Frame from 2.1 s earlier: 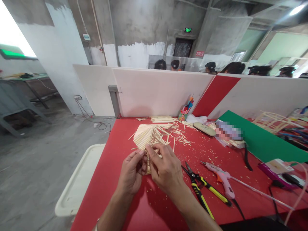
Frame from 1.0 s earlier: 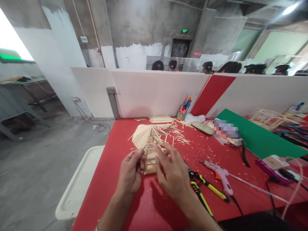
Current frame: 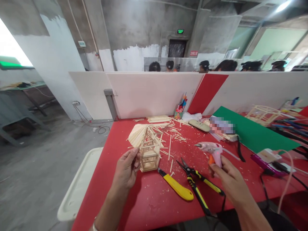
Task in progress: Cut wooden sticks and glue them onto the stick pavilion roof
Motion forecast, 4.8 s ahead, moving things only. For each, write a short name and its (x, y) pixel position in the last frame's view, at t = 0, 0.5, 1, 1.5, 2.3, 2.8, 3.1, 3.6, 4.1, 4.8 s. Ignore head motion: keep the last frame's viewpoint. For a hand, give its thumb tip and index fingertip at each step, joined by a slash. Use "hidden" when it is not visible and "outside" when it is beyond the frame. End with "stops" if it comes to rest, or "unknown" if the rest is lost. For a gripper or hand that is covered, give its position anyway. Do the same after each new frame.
pink hot glue gun: (213, 150) (161, 138) (159, 138) (161, 137) (162, 137) (160, 140) (158, 140) (160, 140) (164, 136) (164, 136)
left hand: (139, 149)/(138, 153) (135, 153)/(136, 157) (135, 152)/(137, 158) (136, 153)/(138, 158) (136, 154)/(138, 158) (135, 153)/(137, 156) (135, 152)/(137, 156) (138, 150)/(140, 157) stops
right hand: (209, 163)/(209, 163) (166, 146)/(169, 143) (165, 146)/(167, 142) (166, 145)/(170, 142) (168, 146)/(170, 142) (167, 147)/(170, 143) (165, 146)/(168, 143) (169, 147)/(171, 143) (169, 145)/(173, 142) (169, 145)/(172, 143)

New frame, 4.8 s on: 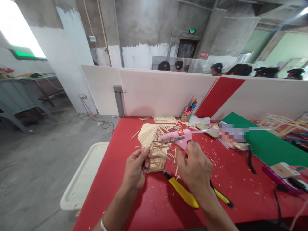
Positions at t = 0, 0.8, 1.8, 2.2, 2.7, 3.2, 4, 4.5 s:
pink hot glue gun: (178, 138) (177, 138) (179, 139) (178, 139) (178, 139) (184, 138) (231, 172) (232, 174)
left hand: (150, 148)/(149, 155) (149, 147)/(148, 155) (147, 150)/(146, 152) (148, 150)/(146, 153) (148, 150)/(147, 152) (143, 155)/(145, 157) (201, 187)/(195, 197) (191, 180)/(188, 188)
right hand: (181, 147)/(184, 145) (180, 147)/(183, 145) (181, 148)/(184, 146) (180, 148)/(184, 147) (181, 148)/(184, 147) (179, 148)/(188, 149) (233, 181)/(236, 179) (214, 178)/(207, 172)

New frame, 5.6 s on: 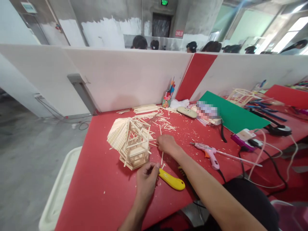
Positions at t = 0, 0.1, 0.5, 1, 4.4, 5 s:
left hand: (159, 164)/(159, 172) (159, 163)/(159, 171) (157, 162)/(158, 170) (157, 169)/(161, 165) (163, 147)/(153, 142) (159, 147)/(150, 143)
right hand: (156, 145)/(158, 141) (156, 144)/(157, 140) (166, 148)/(165, 148) (170, 164)/(169, 166) (149, 119)/(149, 116) (145, 120)/(144, 117)

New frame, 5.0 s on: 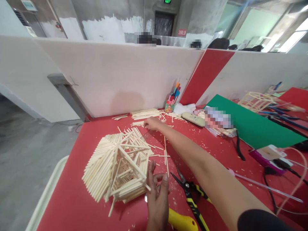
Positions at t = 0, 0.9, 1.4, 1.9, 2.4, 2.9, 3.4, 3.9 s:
yellow utility knife: (177, 219) (177, 219) (177, 219) (177, 219) (177, 219) (169, 216) outside (192, 214)
short wooden stick: hidden (162, 132) outside outside outside outside outside outside
left hand: (162, 173)/(150, 162) (183, 191)/(182, 193) outside outside/(200, 222) outside/(179, 222) outside/(177, 227) outside/(178, 230) outside
right hand: (144, 128)/(144, 125) (160, 140)/(158, 141) outside (225, 225)/(209, 210) (199, 221)/(194, 201) (169, 221)/(166, 206) outside (193, 223)/(186, 203)

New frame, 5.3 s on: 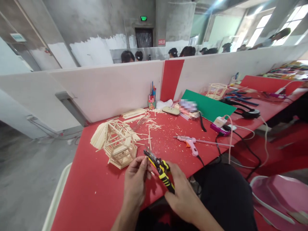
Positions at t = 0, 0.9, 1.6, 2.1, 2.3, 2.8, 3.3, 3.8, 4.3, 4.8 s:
yellow utility knife: hidden hidden hidden hidden (152, 169) (152, 169) (152, 169) (152, 169) (152, 169) (155, 159)
yellow and black snips: hidden (157, 168) (154, 169) (157, 169) (171, 157) (176, 160) stops
short wooden stick: (146, 158) (146, 160) (142, 163) (143, 161) (137, 161) (107, 161) (102, 154) (102, 152) (102, 156) (137, 164)
left hand: (148, 159)/(148, 160) (147, 161)/(145, 159) (144, 163)/(143, 161) (144, 163)/(143, 162) (139, 164)/(137, 162) (106, 161)/(109, 163) (101, 154)/(104, 158) (100, 152)/(103, 158) (101, 160)/(103, 166) (137, 166)/(137, 173)

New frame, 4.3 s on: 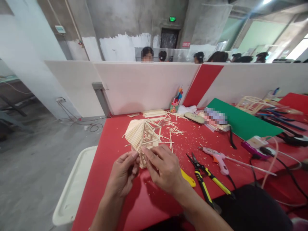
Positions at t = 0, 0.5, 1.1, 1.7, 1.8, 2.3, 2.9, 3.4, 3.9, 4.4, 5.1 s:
pink hot glue gun: (218, 157) (218, 157) (218, 157) (218, 157) (218, 157) (218, 157) (218, 157) (218, 157) (216, 152) (176, 135) (159, 131)
yellow utility knife: (186, 177) (181, 165) (199, 161) (202, 179) (201, 178) (201, 172) (200, 154) (176, 166) (177, 169) stops
short wooden stick: (139, 151) (172, 167) (189, 172) (182, 165) (182, 166) (185, 165) (163, 169) (161, 165) (147, 159) (139, 152) (137, 152)
left hand: (140, 155)/(138, 161) (174, 170)/(171, 177) (192, 172)/(190, 179) (185, 166)/(183, 172) (185, 166)/(182, 172) (190, 168)/(186, 173) (164, 174)/(163, 180) (164, 169)/(161, 173) (149, 161)/(149, 161) (140, 154)/(139, 157) (137, 154)/(139, 161)
right hand: (150, 161)/(142, 148) (183, 170)/(181, 166) (192, 167)/(191, 165) (207, 183)/(199, 175) (206, 182)/(199, 174) (204, 166)/(197, 159) (204, 155)/(200, 147) (186, 163)/(186, 156) (218, 159)/(218, 158) (173, 146)/(183, 144) (164, 139)/(167, 131)

